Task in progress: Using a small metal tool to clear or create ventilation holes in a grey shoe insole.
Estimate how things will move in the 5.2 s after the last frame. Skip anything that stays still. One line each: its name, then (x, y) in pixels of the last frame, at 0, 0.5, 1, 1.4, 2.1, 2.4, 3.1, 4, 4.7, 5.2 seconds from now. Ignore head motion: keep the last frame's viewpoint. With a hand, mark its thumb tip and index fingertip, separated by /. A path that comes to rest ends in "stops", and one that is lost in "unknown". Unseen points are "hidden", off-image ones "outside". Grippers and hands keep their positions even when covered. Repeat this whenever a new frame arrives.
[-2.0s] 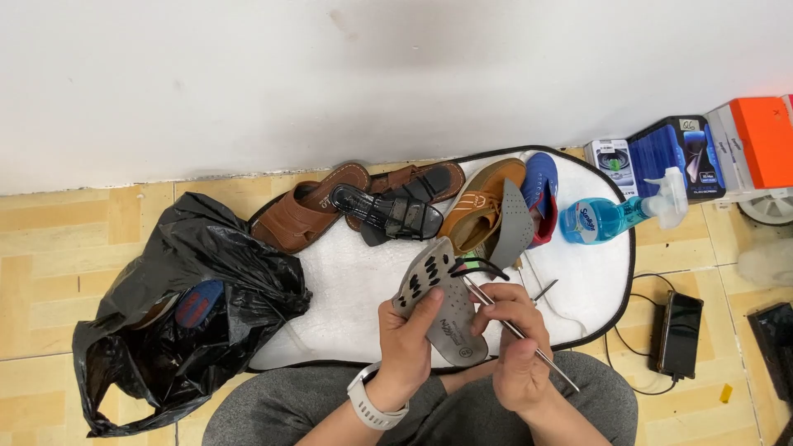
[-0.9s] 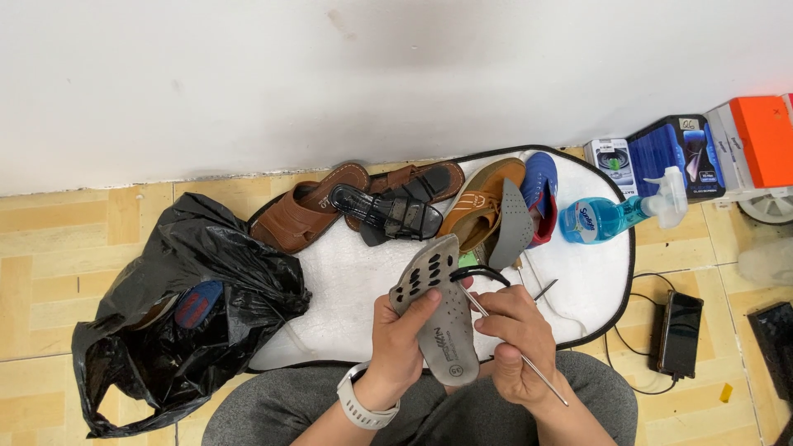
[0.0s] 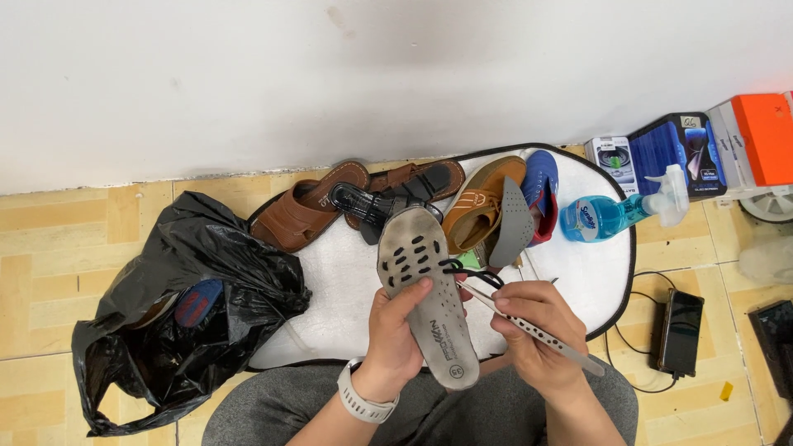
grey insole threaded with black lace: (430, 299) (437, 302) (438, 304) (438, 306) (445, 308) (447, 314) (440, 325) (443, 323) stops
long metal tweezers: (530, 328) (557, 309) (541, 313) (548, 322) (538, 341) (543, 337) (556, 322) (556, 334) (555, 340) (547, 343)
left hand: (426, 285)/(443, 266) (434, 289)/(448, 266) (436, 291)/(453, 272) (438, 295)/(453, 271) (446, 301)/(463, 291) (447, 305)/(464, 292) (439, 316)/(458, 307) (443, 314)/(456, 309) (444, 316)/(462, 305) (444, 315)/(451, 322)
right hand: (493, 321)/(498, 304) (564, 314)/(551, 298) (542, 321)/(540, 299) (501, 311)/(497, 301) (512, 336)/(494, 312) (521, 331)/(495, 313) (541, 321)/(507, 317) (535, 329)/(507, 320) (534, 339)/(503, 330) (524, 342)/(498, 331)

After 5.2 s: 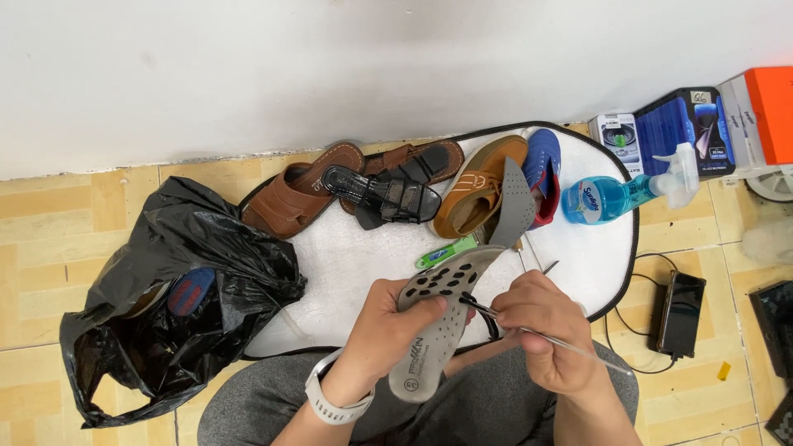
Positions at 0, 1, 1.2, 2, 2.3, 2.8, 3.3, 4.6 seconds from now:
grey insole threaded with black lace: (441, 320) (438, 296) stops
long metal tweezers: (548, 337) (526, 332) (527, 331) (526, 325) (532, 322) (520, 333) (519, 338) (525, 339)
left hand: (440, 306)/(447, 313) (428, 288)/(433, 268) (429, 288)/(432, 266) (436, 289)/(437, 273) (436, 291)/(440, 275) (437, 291)/(443, 271) (438, 293)/(449, 274) (436, 293)/(445, 282)
right hand: (524, 336)/(496, 323) (512, 329)/(490, 312) (521, 333)/(494, 310) (532, 331)/(495, 303) (533, 324)/(503, 307) (507, 328)/(489, 314) (500, 334)/(483, 317) (515, 337)/(497, 318)

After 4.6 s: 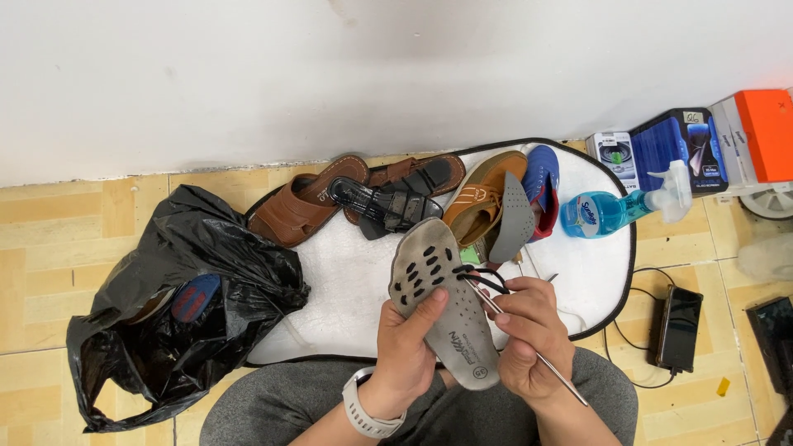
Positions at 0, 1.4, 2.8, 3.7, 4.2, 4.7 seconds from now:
right hand: (517, 340)/(499, 322) (522, 355)/(496, 326) (515, 348)/(493, 326) (521, 348)/(497, 326) (534, 357)/(503, 326) (524, 346)/(503, 324)

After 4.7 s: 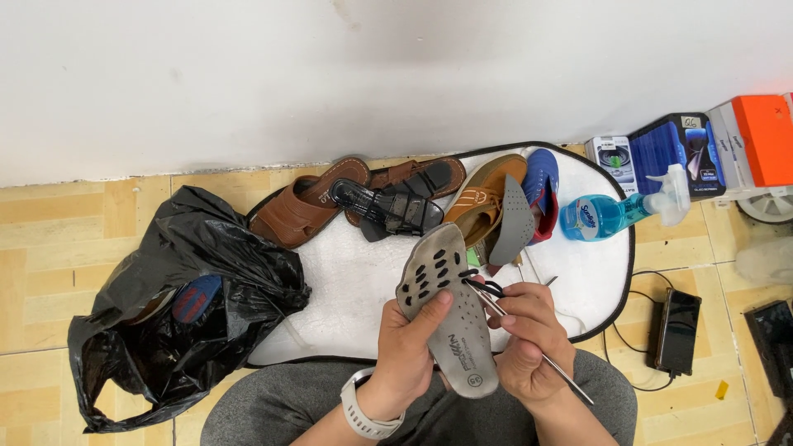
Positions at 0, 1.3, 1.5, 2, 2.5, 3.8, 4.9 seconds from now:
left hand: (445, 300)/(459, 291) (445, 298)/(460, 277) (445, 299)/(457, 285) (445, 299)/(457, 285) (443, 299)/(452, 296) (443, 299)/(457, 292) (446, 297)/(459, 274)
right hand: (525, 347)/(504, 325) (514, 348)/(495, 326) (511, 344)/(494, 326) (526, 359)/(501, 329) (522, 343)/(502, 324) (515, 348)/(498, 326) (509, 346)/(493, 328)

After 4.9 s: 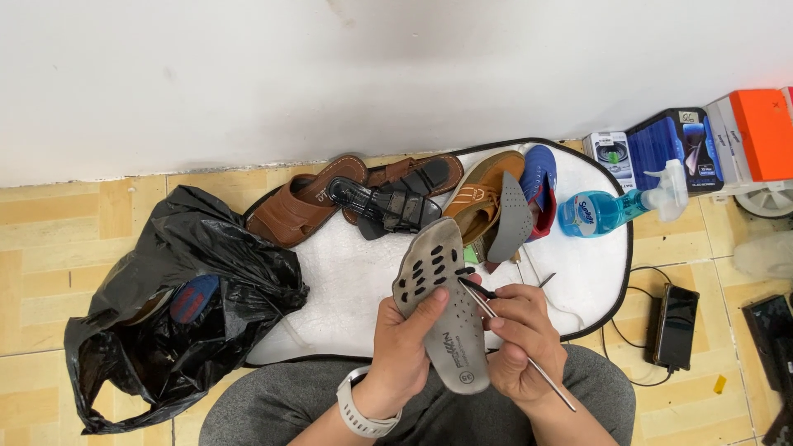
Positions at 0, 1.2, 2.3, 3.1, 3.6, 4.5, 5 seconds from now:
left hand: (444, 296)/(457, 273) (444, 294)/(457, 274) (446, 296)/(457, 270) (446, 298)/(459, 280) (446, 299)/(457, 280) (447, 302)/(459, 281) (444, 300)/(453, 292)
right hand: (507, 345)/(491, 327) (521, 349)/(500, 321) (526, 354)/(503, 326) (518, 347)/(501, 323) (534, 360)/(510, 330) (522, 348)/(506, 326) (534, 358)/(511, 331)

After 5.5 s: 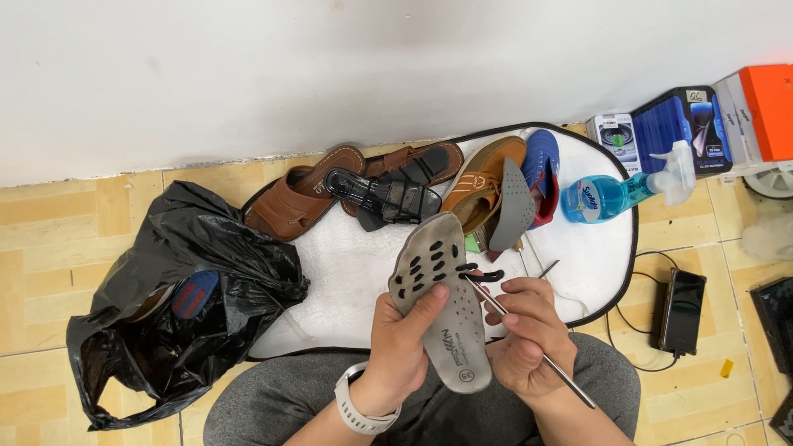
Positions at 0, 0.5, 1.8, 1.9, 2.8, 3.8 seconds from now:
left hand: (442, 295)/(452, 286) (444, 293)/(454, 287) (440, 291)/(450, 287) (441, 291)/(457, 270) (440, 291)/(449, 283) (444, 295)/(453, 294)
right hand: (528, 348)/(506, 322) (519, 345)/(502, 319) (520, 344)/(503, 315) (507, 348)/(494, 321) (529, 356)/(507, 322) (524, 352)/(504, 319)

